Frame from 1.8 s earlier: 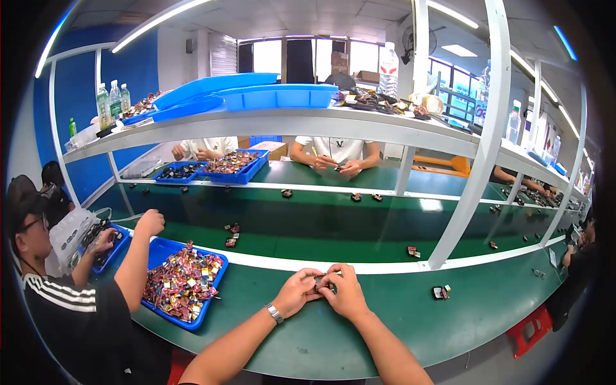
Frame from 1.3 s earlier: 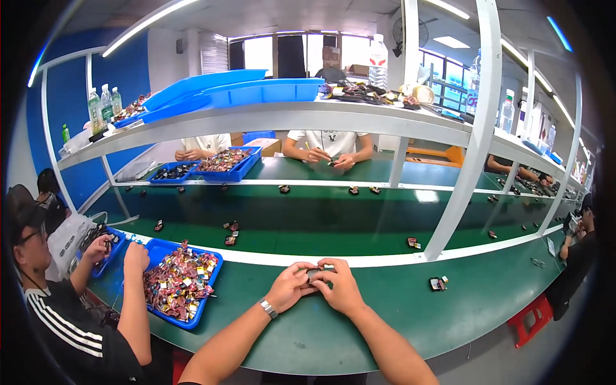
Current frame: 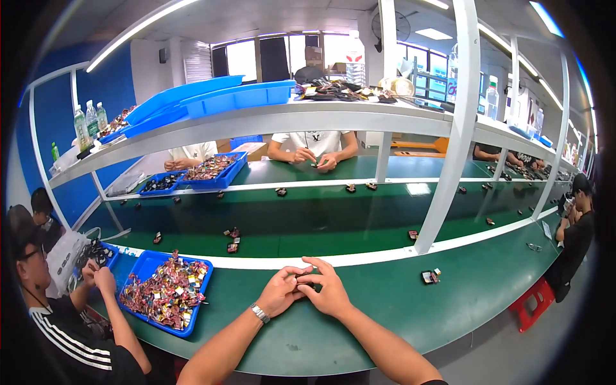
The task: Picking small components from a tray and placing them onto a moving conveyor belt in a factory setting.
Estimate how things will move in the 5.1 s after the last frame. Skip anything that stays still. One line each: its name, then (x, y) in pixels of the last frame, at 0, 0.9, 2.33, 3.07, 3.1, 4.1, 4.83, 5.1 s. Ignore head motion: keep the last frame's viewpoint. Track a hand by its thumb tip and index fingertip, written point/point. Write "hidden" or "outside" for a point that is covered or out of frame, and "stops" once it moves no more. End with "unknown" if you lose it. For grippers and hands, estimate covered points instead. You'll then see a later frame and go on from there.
small black casing with circuit board: (302, 283) (306, 279) (302, 281) (306, 279) (306, 279) (328, 276) (365, 242) (365, 242)
right hand: (302, 287)/(299, 280) (302, 286)/(300, 278) (306, 278)/(306, 273) (309, 278)/(309, 269) (309, 278)/(309, 270) (306, 276)/(307, 268) (427, 266)/(422, 259) (426, 285)/(423, 270)

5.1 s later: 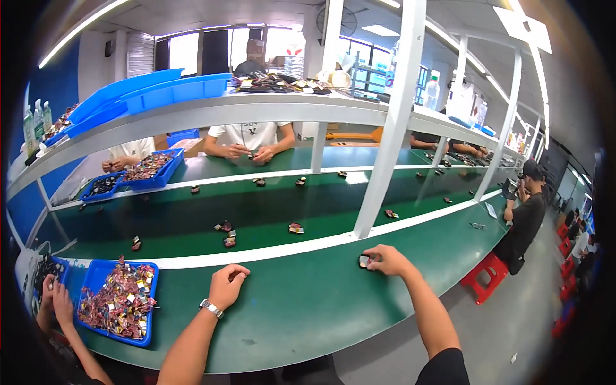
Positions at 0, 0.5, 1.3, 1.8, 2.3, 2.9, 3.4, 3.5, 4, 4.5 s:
small black casing with circuit board: (367, 261) (277, 281) (251, 277) (248, 280) (247, 282) (249, 279) (249, 274) stops
right hand: (370, 268)/(365, 254) (282, 268)/(282, 262) (259, 268)/(261, 263) (256, 280)/(249, 272) (255, 290)/(252, 283) (256, 285)/(253, 280) (251, 280)/(250, 275) (251, 280)/(250, 274) (249, 280)/(246, 274) (246, 282)/(242, 274)

